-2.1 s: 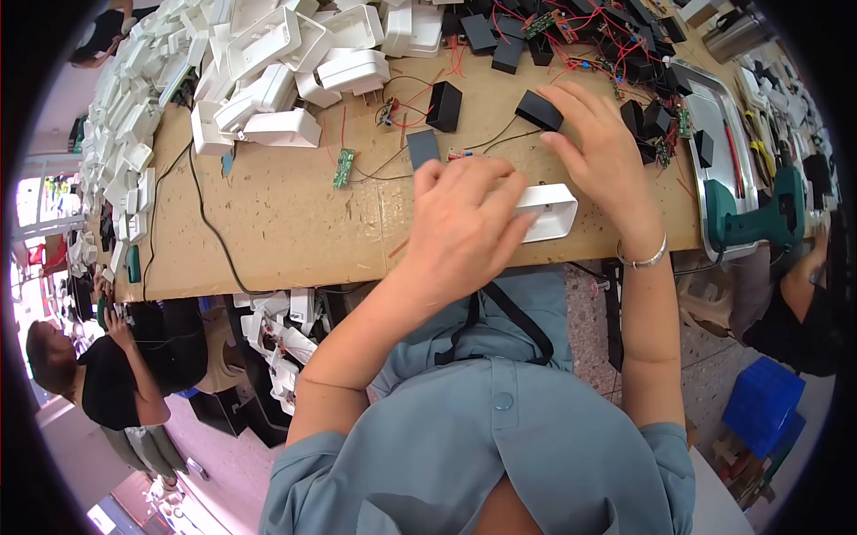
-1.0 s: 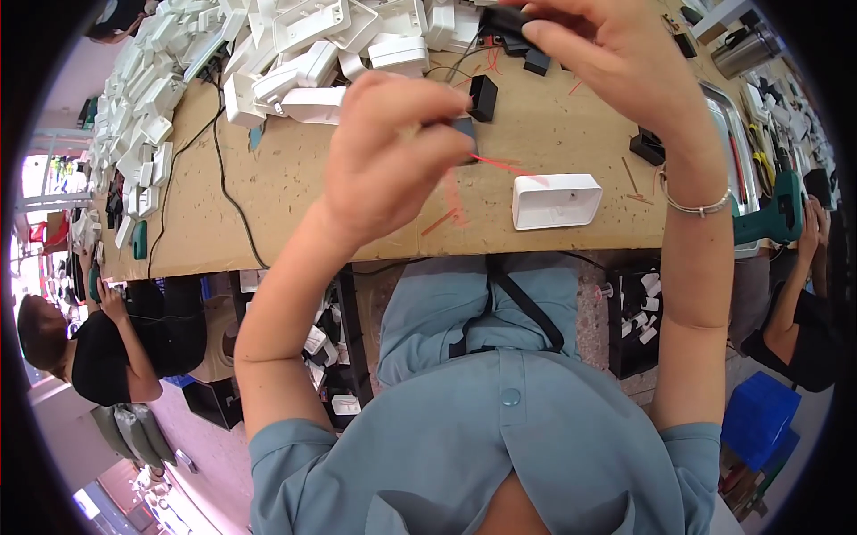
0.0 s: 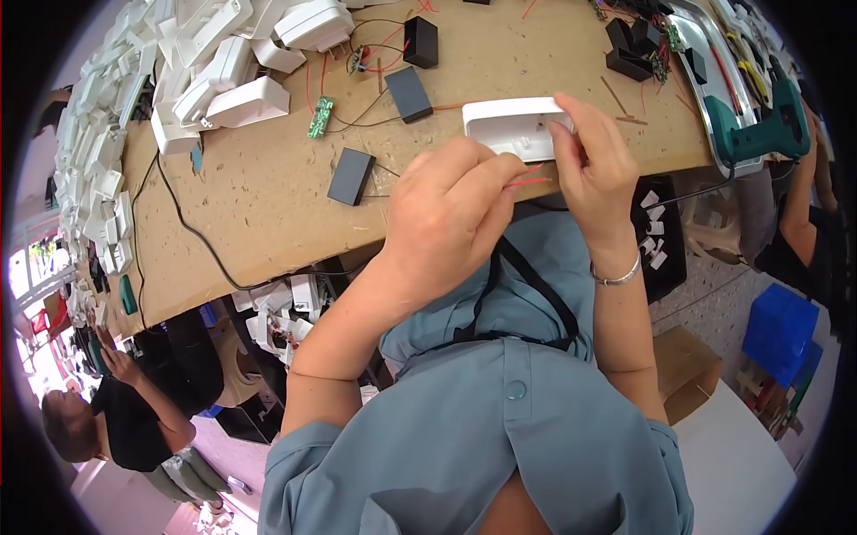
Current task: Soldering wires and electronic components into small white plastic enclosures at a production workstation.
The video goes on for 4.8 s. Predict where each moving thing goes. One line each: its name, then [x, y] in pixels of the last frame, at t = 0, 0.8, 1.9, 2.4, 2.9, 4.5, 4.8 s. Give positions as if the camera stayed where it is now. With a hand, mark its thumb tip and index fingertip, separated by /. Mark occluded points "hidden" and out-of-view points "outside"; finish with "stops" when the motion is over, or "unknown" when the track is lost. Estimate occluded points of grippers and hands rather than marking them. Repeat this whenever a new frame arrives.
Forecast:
white plastic enclosure: [517, 130] [517, 125] [527, 128] [530, 127] stops
black battery with wired circuit board: [351, 177] [366, 175] stops
green soldering gun: [769, 127] [769, 127] [776, 128] [720, 302] [621, 316] [622, 270] [623, 270]
left hand: [501, 181]/[515, 165] [520, 176]/[525, 160] [506, 144]/[503, 135] [512, 137]/[506, 135] [542, 125]/[536, 122] stops
right hand: [560, 124]/[561, 97] [554, 173]/[550, 161] [766, 109]/[776, 102] [696, 332]/[721, 273] [580, 340]/[612, 295] [578, 308]/[619, 259] [577, 308]/[620, 261]

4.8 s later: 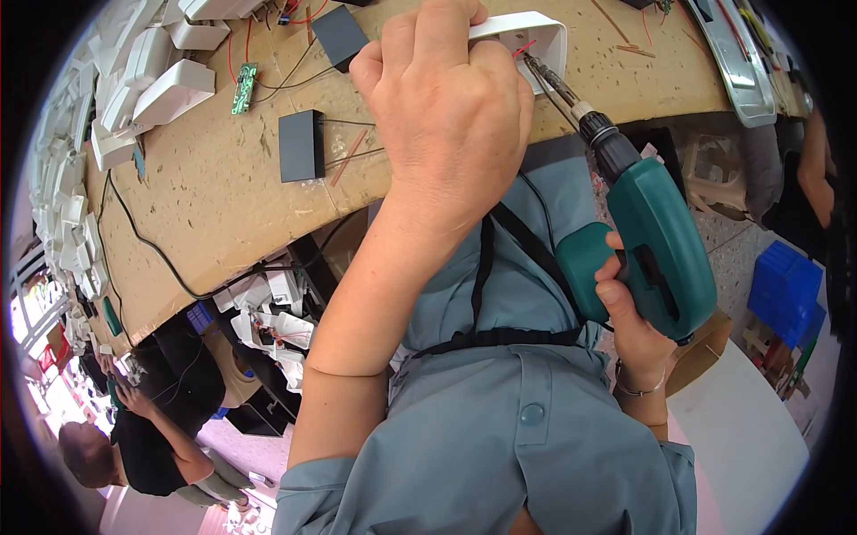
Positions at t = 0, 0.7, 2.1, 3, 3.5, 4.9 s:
white plastic enclosure: [517, 51] [518, 51] [500, 47] [500, 47] [515, 52] [517, 52]
green soldering gun: [652, 241] [657, 247] [699, 271] [700, 282] [676, 270] [672, 228]
left hand: [523, 46]/[512, 39] [523, 44]/[510, 41] [503, 82]/[517, 70] [508, 83]/[514, 76] [489, 61]/[486, 70] [492, 55]/[495, 54]
right hand: [589, 286]/[639, 224] [600, 281]/[615, 259] [647, 301]/[681, 226] [655, 322]/[682, 237] [624, 316]/[647, 237] [624, 263]/[648, 210]

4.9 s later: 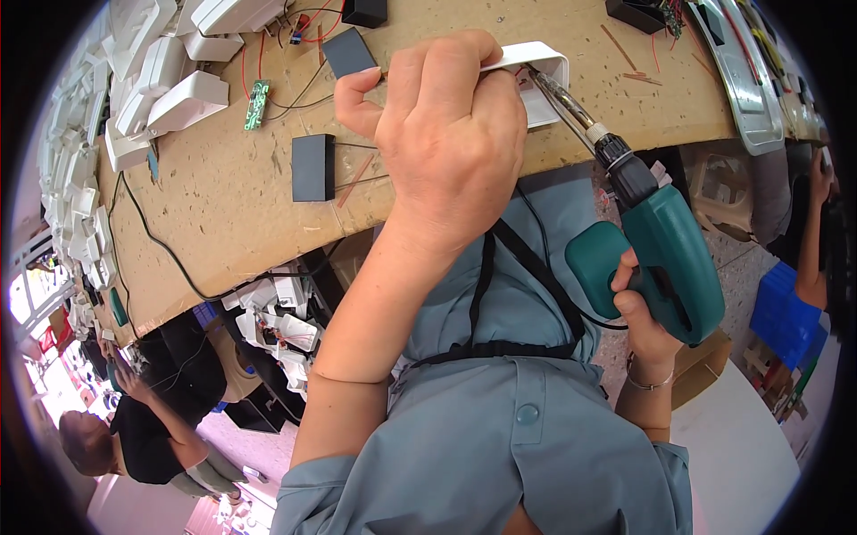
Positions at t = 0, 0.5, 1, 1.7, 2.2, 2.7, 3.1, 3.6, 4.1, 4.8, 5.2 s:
white plastic enclosure: [522, 82] [523, 82] [523, 83] [522, 81] [523, 81] [522, 80] [514, 87] [102, 191] [138, 191] [129, 209] [129, 209]
white plastic enclosure: [126, 147] [126, 147] [126, 147] [126, 147] [126, 147] [126, 147] [126, 147] [126, 147] [126, 147] [100, 159] [509, 97]
black battery with wired circuit board: [313, 167] [314, 168] [313, 168] [313, 168] [314, 168] [316, 166] [312, 167] [232, 191] [144, 274] [146, 265] [146, 265]
green soldering gun: [666, 259] [670, 256] [666, 261] [667, 265] [665, 266] [691, 297] [700, 285] [704, 252] [695, 231] [700, 232] [710, 242]
left hand: [497, 84]/[500, 84] [495, 88]/[495, 93] [499, 86]/[501, 86] [497, 86]/[500, 86] [500, 85]/[500, 86] [498, 82]/[499, 80] [519, 137]/[513, 46] [103, 221]/[120, 147] [160, 187]/[130, 202] [90, 170]/[85, 159] [499, 105]/[487, 54]
right hand: [615, 291]/[644, 240] [615, 291]/[636, 243] [608, 301]/[640, 240] [611, 303]/[639, 243] [611, 305]/[634, 252] [631, 332]/[671, 257] [658, 321]/[687, 248] [665, 288]/[700, 218] [663, 259]/[682, 195] [668, 257]/[698, 192] [679, 269]/[706, 204]

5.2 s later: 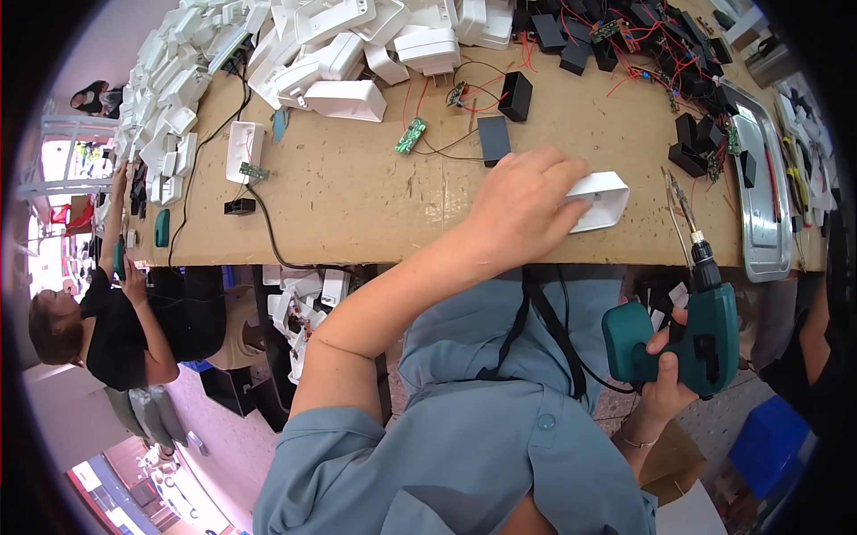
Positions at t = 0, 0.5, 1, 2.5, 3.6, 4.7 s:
white plastic enclosure: [587, 203] [581, 204] [581, 204] [581, 204] [573, 190] [571, 190]
black battery with wired circuit board: [494, 139] [494, 139] [491, 138] [426, 224] [425, 223] [439, 226]
green soldering gun: [696, 337] [698, 337] [698, 335] [643, 247] [698, 363] [689, 364]
left hand: [580, 208]/[584, 171] [424, 119]/[416, 109] [425, 133]/[415, 130] [560, 243]/[567, 236] [561, 206]/[556, 210] [572, 220]/[570, 212]
right hand: [669, 352]/[700, 310] [672, 349]/[702, 311] [672, 348]/[703, 308] [654, 257]/[638, 200] [669, 397]/[699, 327] [659, 400]/[680, 338]

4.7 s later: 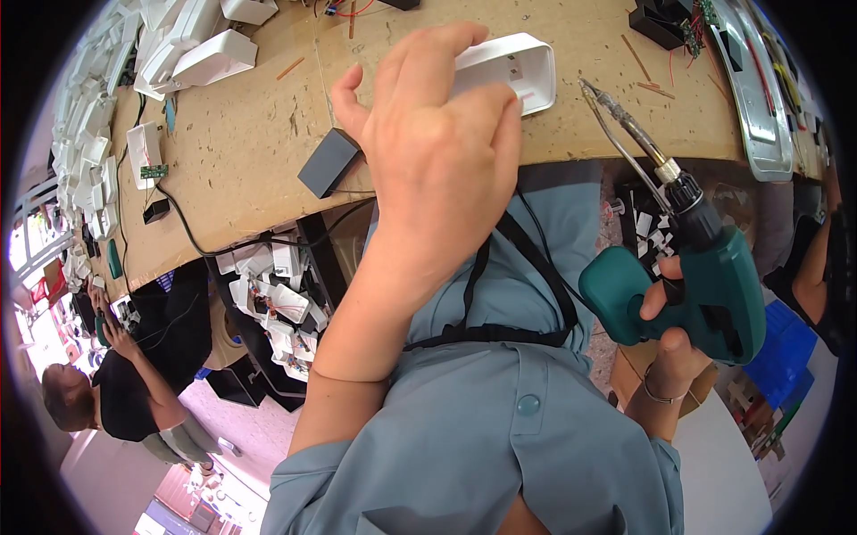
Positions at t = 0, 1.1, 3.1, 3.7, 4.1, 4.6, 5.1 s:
green soldering gun: [703, 290] [678, 239] [675, 236] [678, 245] [692, 267] [720, 250] [660, 162]
left hand: [506, 111]/[502, 101] [500, 84]/[495, 77] [515, 68]/[514, 68] [508, 71]/[502, 72] [517, 70]/[511, 72] [500, 103]/[498, 87] [529, 144]/[531, 132]
right hand: [669, 343]/[685, 253] [634, 293]/[657, 214] [622, 290]/[665, 208] [627, 303]/[664, 219] [642, 322]/[676, 234] [706, 320]/[697, 199] [698, 210]/[617, 99]

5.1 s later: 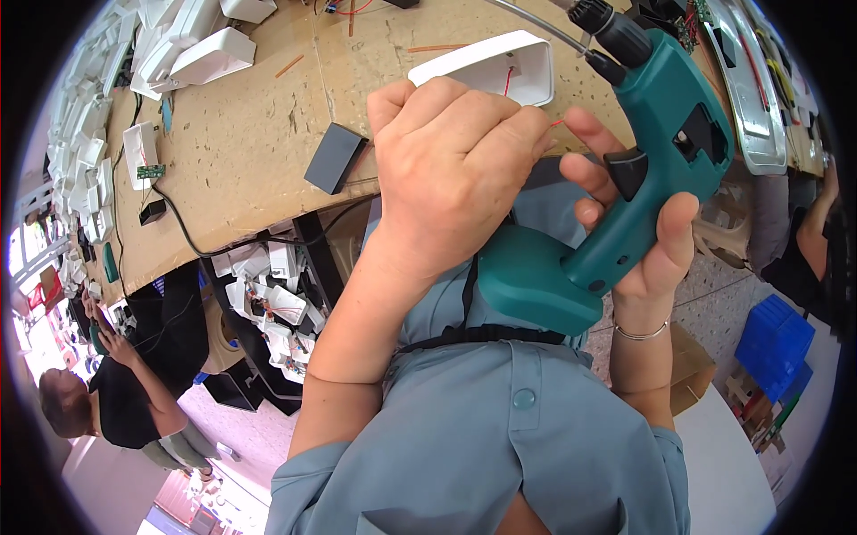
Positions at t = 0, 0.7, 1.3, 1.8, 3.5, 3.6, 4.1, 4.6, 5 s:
white plastic enclosure: [487, 74] [500, 73] [506, 70] [505, 68] [507, 67] [506, 68] [505, 69] [505, 65] [217, 100]
black battery with wired circuit board: [335, 159] [332, 162] [333, 158] [336, 158] [337, 157] [336, 157] [337, 160] [342, 157] [290, 169]
green soldering gun: [656, 154] [680, 153] [706, 238] [690, 223] [686, 206] [685, 207] [689, 215] [699, 237] [729, 237]
left hand: [528, 138]/[529, 125] [498, 112]/[502, 108] [490, 78]/[481, 83] [489, 72]/[485, 77] [496, 72]/[490, 72] [495, 71]/[490, 74] [496, 74]/[490, 75] [492, 70]/[486, 67] [189, 114]/[204, 100]
right hand: [695, 198]/[613, 94] [715, 187]/[638, 100] [689, 297]/[687, 202] [654, 285]/[667, 193] [639, 260]/[664, 185] [639, 262]/[665, 183] [643, 269]/[668, 185] [655, 293]/[671, 212] [707, 303]/[719, 205]

